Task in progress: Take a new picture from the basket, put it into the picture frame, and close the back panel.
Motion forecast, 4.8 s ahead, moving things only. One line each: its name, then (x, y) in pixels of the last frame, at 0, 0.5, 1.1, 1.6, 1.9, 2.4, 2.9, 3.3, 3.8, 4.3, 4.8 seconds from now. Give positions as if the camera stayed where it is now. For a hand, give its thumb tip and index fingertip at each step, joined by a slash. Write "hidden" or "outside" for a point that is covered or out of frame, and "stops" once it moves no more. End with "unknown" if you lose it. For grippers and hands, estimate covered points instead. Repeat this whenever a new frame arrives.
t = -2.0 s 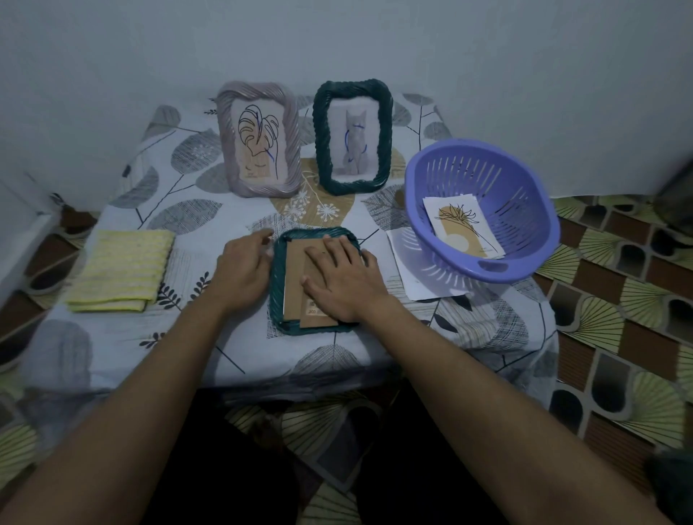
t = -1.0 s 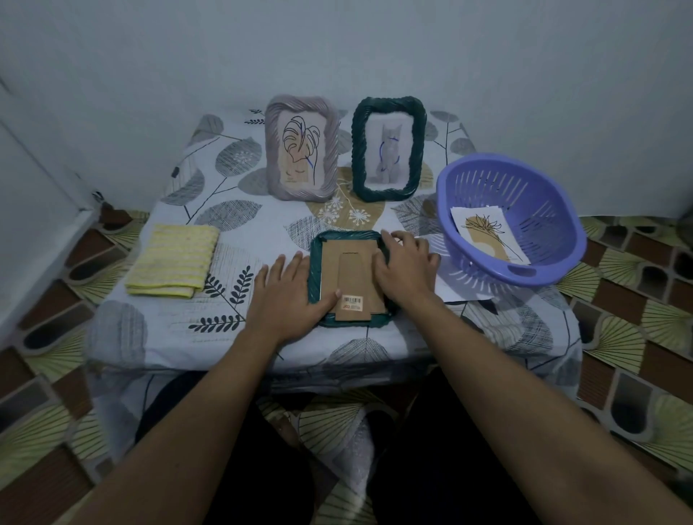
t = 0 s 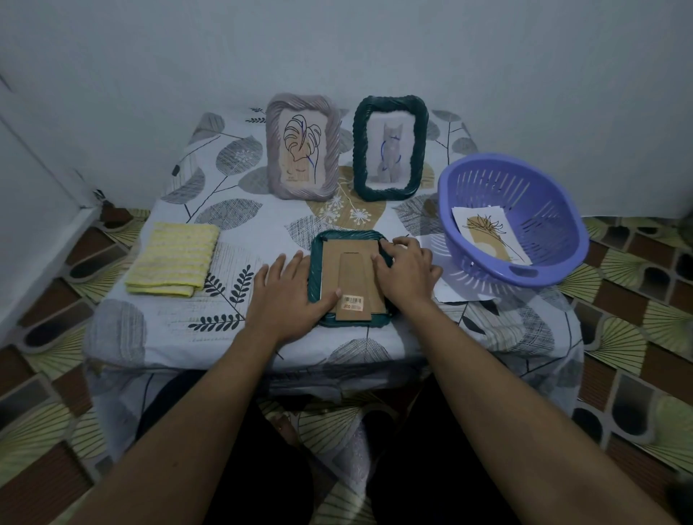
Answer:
left hand: (337, 287)/(309, 252) (338, 288)/(309, 252) (330, 282)/(306, 248) (332, 318)/(329, 291) (333, 316)/(331, 295) (331, 312)/(324, 307) (330, 297)/(333, 292) (338, 281)/(313, 253) (346, 289)/(311, 250) stops
right hand: (377, 252)/(382, 243) (382, 249)/(386, 234) (357, 266)/(355, 245) (357, 268)/(355, 246) (357, 267)/(355, 246) (357, 267)/(355, 245) (357, 268)/(355, 245) (357, 268)/(355, 245) (364, 271)/(357, 248) (381, 305)/(390, 295) (384, 307)/(392, 307)

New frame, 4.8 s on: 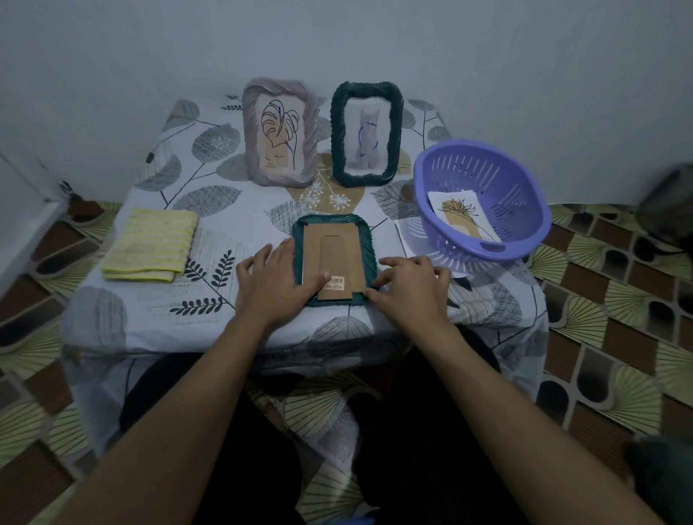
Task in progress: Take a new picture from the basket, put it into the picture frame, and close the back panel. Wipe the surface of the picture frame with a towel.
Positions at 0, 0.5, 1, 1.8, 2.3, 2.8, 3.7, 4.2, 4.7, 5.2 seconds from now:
dark green picture frame: (334, 260) (333, 260) (333, 260) (331, 259) (290, 242) (322, 233) (304, 258) (301, 259) (295, 260) (295, 260)
left hand: (326, 270)/(291, 234) (325, 270)/(291, 234) (327, 270)/(291, 234) (327, 271)/(294, 256) (266, 229)/(256, 212) (329, 224)/(328, 222) (273, 262)/(260, 256) (267, 255)/(263, 263) (141, 265)/(144, 267) (123, 254)/(130, 258)
right hand: (364, 285)/(371, 286) (366, 288)/(363, 289) (364, 288)/(358, 290) (353, 262)/(341, 255) (306, 250)/(300, 246) (353, 217)/(321, 226) (330, 247)/(334, 249) (328, 250)/(326, 229) (226, 264)/(208, 250) (164, 257)/(166, 255)

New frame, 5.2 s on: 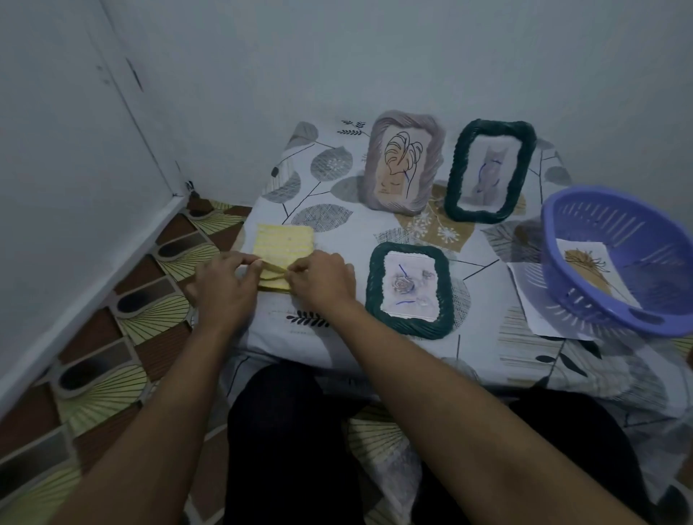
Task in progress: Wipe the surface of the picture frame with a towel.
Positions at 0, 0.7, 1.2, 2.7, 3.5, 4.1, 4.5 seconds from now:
dark green picture frame: (410, 289) (410, 289) (410, 289) (432, 262) (436, 267) (441, 257) (471, 239)
yellow checked towel: (281, 254) (312, 284) (316, 287) (371, 280) (374, 266) (395, 246) (433, 304)
left hand: (260, 260)/(261, 263) (319, 221)/(305, 195) (308, 201)/(324, 218) (453, 287)/(444, 247) (436, 264)/(428, 215) (426, 230)/(433, 186) (469, 298)/(483, 257)
right hand: (289, 267)/(289, 265) (348, 231)/(356, 228) (360, 234)/(357, 236) (477, 241)/(452, 240) (483, 238)/(454, 232) (492, 225)/(462, 221) (529, 220)/(494, 214)

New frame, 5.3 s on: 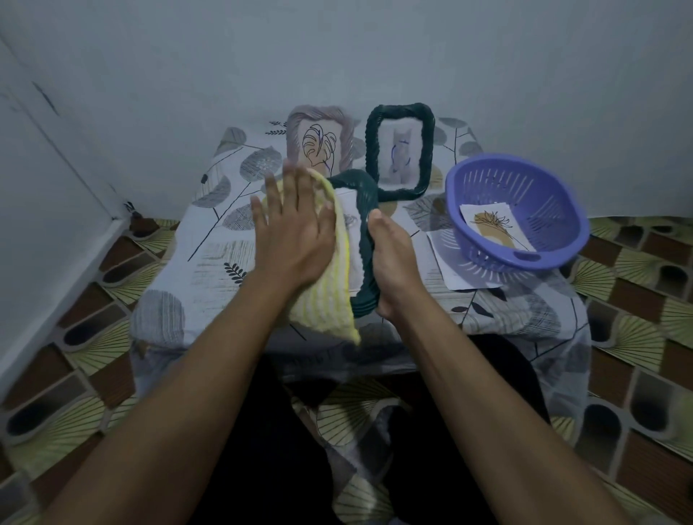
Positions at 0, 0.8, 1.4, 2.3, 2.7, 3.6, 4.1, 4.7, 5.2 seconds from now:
dark green picture frame: (341, 244) (354, 229) (342, 222) (359, 229) (356, 231) (364, 232) (365, 266) (346, 236) (348, 240)
yellow checked towel: (316, 260) (338, 272) (336, 280) (336, 307) (331, 281) (328, 292) (320, 287) (327, 290) (323, 284)
left hand: (323, 203)/(296, 166) (381, 260)/(377, 206) (366, 245)/(355, 195) (328, 243)/(307, 207) (321, 190)/(305, 162) (368, 301)/(379, 247) (321, 187)/(313, 196) (325, 212)/(288, 181) (314, 200)/(280, 164)
right hand: (372, 215)/(347, 218) (391, 204)/(367, 210) (380, 199)/(359, 205) (404, 201)/(378, 207) (387, 208)/(364, 204) (397, 205)/(374, 213) (377, 210)/(354, 226) (402, 205)/(374, 216) (413, 194)/(377, 222)

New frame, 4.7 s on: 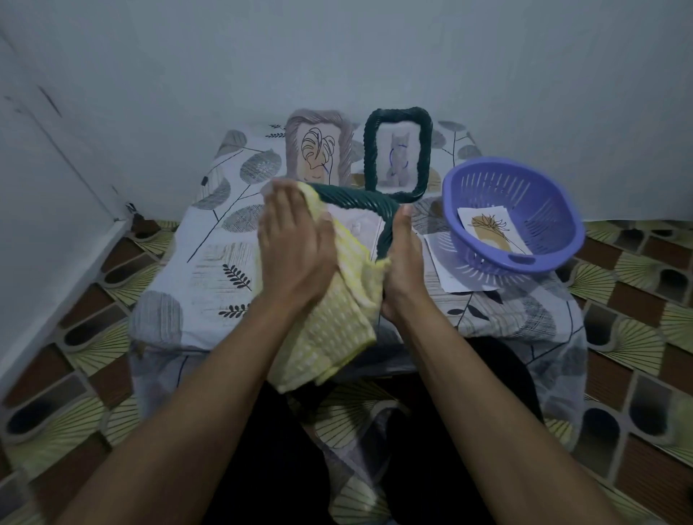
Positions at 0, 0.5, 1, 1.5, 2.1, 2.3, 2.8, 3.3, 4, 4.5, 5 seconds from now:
dark green picture frame: (342, 238) (344, 242) (354, 246) (334, 245) (330, 244) (337, 251) (332, 249) (330, 246) (347, 228) (344, 223) (357, 208)
yellow checked towel: (323, 292) (319, 286) (324, 301) (329, 281) (320, 280) (310, 285) (321, 279) (313, 279) (326, 287) (322, 270) (303, 266)
left hand: (321, 215)/(286, 184) (310, 203)/(277, 168) (344, 257)/(340, 212) (363, 216)/(370, 186) (361, 186)/(363, 189) (296, 185)/(303, 208) (356, 210)/(364, 179) (326, 182)/(324, 175) (374, 271)/(362, 221) (361, 231)/(331, 181) (311, 186)/(299, 150)
right hand: (397, 208)/(369, 219) (408, 198)/(373, 225) (419, 211)/(384, 219) (394, 194)/(361, 224) (379, 195)/(349, 219) (386, 195)/(365, 240) (390, 196)/(353, 212) (391, 194)/(354, 217) (410, 198)/(385, 225) (404, 186)/(369, 209) (433, 184)/(401, 185)

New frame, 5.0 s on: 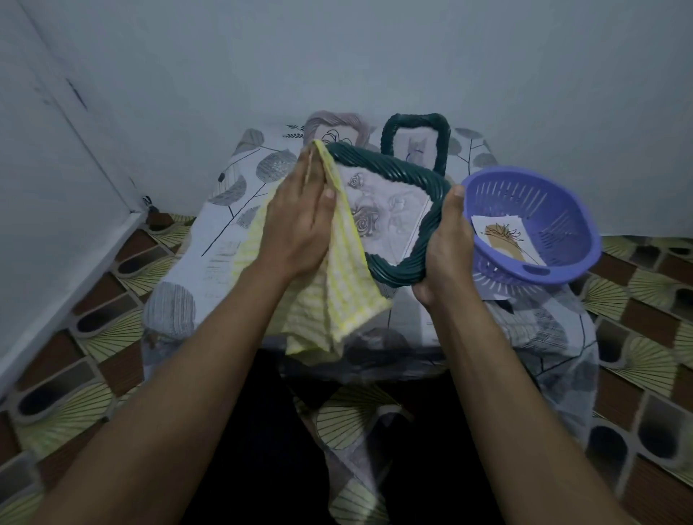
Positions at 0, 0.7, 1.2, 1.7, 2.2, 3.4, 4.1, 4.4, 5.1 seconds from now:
dark green picture frame: (374, 211) (367, 183) (359, 222) (348, 236) (382, 230) (361, 217) (385, 220) (365, 231) (376, 231)
yellow checked towel: (316, 265) (356, 284) (327, 295) (321, 291) (342, 296) (346, 295) (349, 299) (341, 280) (338, 291)
left hand: (329, 186)/(318, 151) (347, 228)/(317, 194) (346, 229)/(319, 193) (333, 219)/(305, 184) (362, 254)/(358, 207) (383, 289)/(387, 231) (370, 263)/(355, 211) (353, 189)/(322, 151) (337, 213)/(323, 178)
right hand: (451, 190)/(418, 189) (424, 208)/(401, 198) (402, 198)/(367, 203) (392, 216)/(360, 224) (428, 209)/(392, 208) (408, 199)/(376, 204) (436, 201)/(403, 204) (404, 194)/(379, 227) (422, 212)/(390, 214)

